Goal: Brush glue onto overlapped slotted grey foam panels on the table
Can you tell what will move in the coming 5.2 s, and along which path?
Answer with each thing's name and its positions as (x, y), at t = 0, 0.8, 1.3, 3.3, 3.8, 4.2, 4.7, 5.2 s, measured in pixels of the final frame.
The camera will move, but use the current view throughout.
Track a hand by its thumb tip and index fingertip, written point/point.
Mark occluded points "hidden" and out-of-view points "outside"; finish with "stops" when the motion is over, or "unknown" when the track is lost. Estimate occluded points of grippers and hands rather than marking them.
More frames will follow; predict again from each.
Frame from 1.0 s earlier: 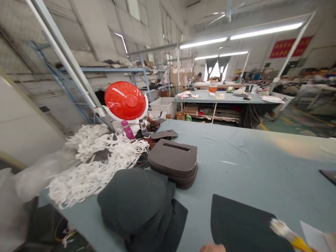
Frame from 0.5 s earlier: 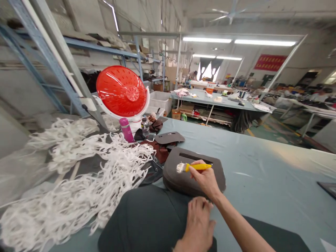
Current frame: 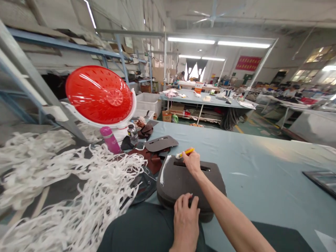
yellow-handled glue brush: (185, 153) (187, 206) (209, 180) hidden (267, 205) outside outside outside
slotted grey foam panel: (189, 179) (189, 179) (189, 179) hidden hidden (278, 246) outside outside
left hand: (195, 209)/(198, 198) (170, 174)/(172, 173) (181, 186)/(180, 181) unknown
right hand: (185, 151)/(185, 153) (186, 205)/(184, 206) (206, 180)/(205, 180) unknown

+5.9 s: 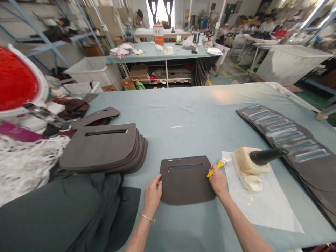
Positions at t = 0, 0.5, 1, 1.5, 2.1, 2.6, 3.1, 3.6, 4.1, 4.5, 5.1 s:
yellow-handled glue brush: (217, 167) (217, 167) (217, 168) (215, 166) (196, 174) (180, 192) (214, 179) (220, 178) (134, 145) (35, 143) (125, 123)
slotted grey foam panel: (187, 180) (185, 181) (186, 181) (186, 180) (185, 168) stops
dark green fabric piece: hidden hidden hidden hidden (96, 219) (152, 213) (183, 201) (188, 200) (166, 180) stops
left hand: (160, 182)/(161, 176) (161, 183)/(161, 176) (161, 182)/(160, 176) (160, 182)/(161, 175) (95, 217)/(94, 221) (140, 207)/(127, 201) (160, 198)/(153, 191) (164, 199)/(163, 195) (86, 166)/(87, 158) (83, 165)/(84, 157) (81, 163)/(85, 156)
right hand: (211, 171)/(211, 170) (213, 171)/(212, 170) (212, 171)/(212, 170) (211, 170)/(212, 169) (181, 185)/(188, 184) (173, 205)/(173, 206) (210, 189)/(206, 185) (212, 181)/(213, 180) (123, 148)/(132, 142) (34, 140)/(38, 140) (123, 123)/(127, 126)

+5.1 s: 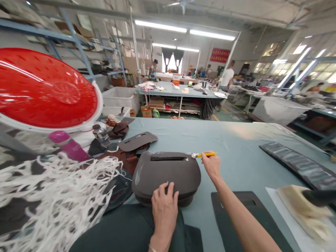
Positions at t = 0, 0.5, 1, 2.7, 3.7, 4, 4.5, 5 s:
yellow-handled glue brush: (204, 155) (183, 165) (151, 153) hidden (199, 173) (217, 175) outside (294, 226)
slotted grey foam panel: (167, 174) (167, 174) (167, 174) (167, 174) (174, 168) (185, 198) outside outside
left hand: (175, 192)/(174, 184) (171, 194)/(173, 186) (150, 193)/(156, 183) (161, 184)/(155, 176) (175, 174)/(178, 170) (184, 198)/(185, 181) (243, 250)/(236, 243) outside/(228, 242)
right hand: (204, 155)/(203, 157) (181, 167)/(180, 167) (150, 153)/(151, 154) unknown

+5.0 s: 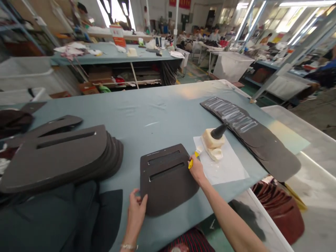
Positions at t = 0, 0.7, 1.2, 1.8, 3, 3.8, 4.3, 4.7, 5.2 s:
yellow-handled glue brush: (194, 158) (193, 156) (193, 157) (194, 156) (192, 150) (177, 124) (182, 130) (153, 163) (175, 165)
slotted grey foam panel: (164, 156) (164, 156) (164, 156) (164, 156) (164, 156) (156, 128) stops
slotted grey foam panel: (170, 188) (172, 185) (171, 187) (172, 186) (173, 185) (161, 147) (159, 140) stops
dark green fabric piece: hidden hidden hidden hidden hidden hidden hidden (101, 214) (154, 190)
left hand: (147, 194)/(138, 189) (144, 195)/(142, 185) (146, 193)/(143, 185) (146, 194)/(144, 185) (145, 175)/(139, 176) (139, 139)/(133, 135) (104, 169)/(93, 165) (96, 196)/(96, 209) (134, 191)/(121, 192)
right hand: (190, 162)/(190, 161) (189, 161)/(189, 160) (191, 162)/(190, 159) (191, 161)/(190, 159) (186, 157)/(188, 153) (172, 129)/(173, 127) (175, 134)/(178, 134) (143, 176)/(148, 170) (173, 173)/(171, 172)

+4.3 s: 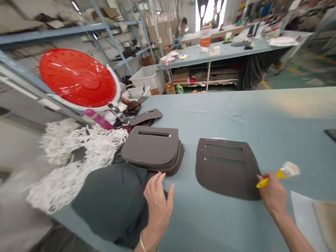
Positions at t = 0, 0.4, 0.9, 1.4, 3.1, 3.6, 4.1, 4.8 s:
yellow-handled glue brush: (277, 176) (220, 211) (250, 231) (279, 199) outside (255, 241) (129, 151) (148, 124)
dark green fabric piece: hidden (157, 226) (204, 232) (223, 196) (225, 191) stops
left hand: (170, 184)/(164, 174) (159, 212)/(156, 222) (185, 217)/(174, 205) (202, 185)/(195, 175) unknown
right hand: (259, 176)/(263, 177) (205, 222)/(211, 215) (242, 240)/(240, 237) (273, 211)/(265, 202) outside unknown

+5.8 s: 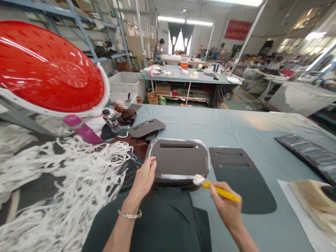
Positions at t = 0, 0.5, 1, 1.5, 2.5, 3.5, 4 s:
yellow-handled glue brush: (215, 188) (182, 150) (185, 144) (225, 160) (250, 180) (285, 186) (282, 187)
slotted grey foam panel: (178, 158) (178, 158) (178, 158) (170, 163) (194, 174) (230, 193) (232, 193)
left hand: (156, 162)/(157, 158) (164, 169)/(165, 161) (164, 169)/(166, 161) (204, 153)/(199, 151) (246, 180)/(236, 161) (232, 188)/(222, 184) (229, 186)/(222, 182)
right hand: (209, 184)/(209, 185) (182, 149)/(181, 149) (184, 142)/(182, 144) (219, 159)/(215, 156) (247, 174)/(240, 172) (275, 186)/(274, 187) (272, 187)/(273, 187)

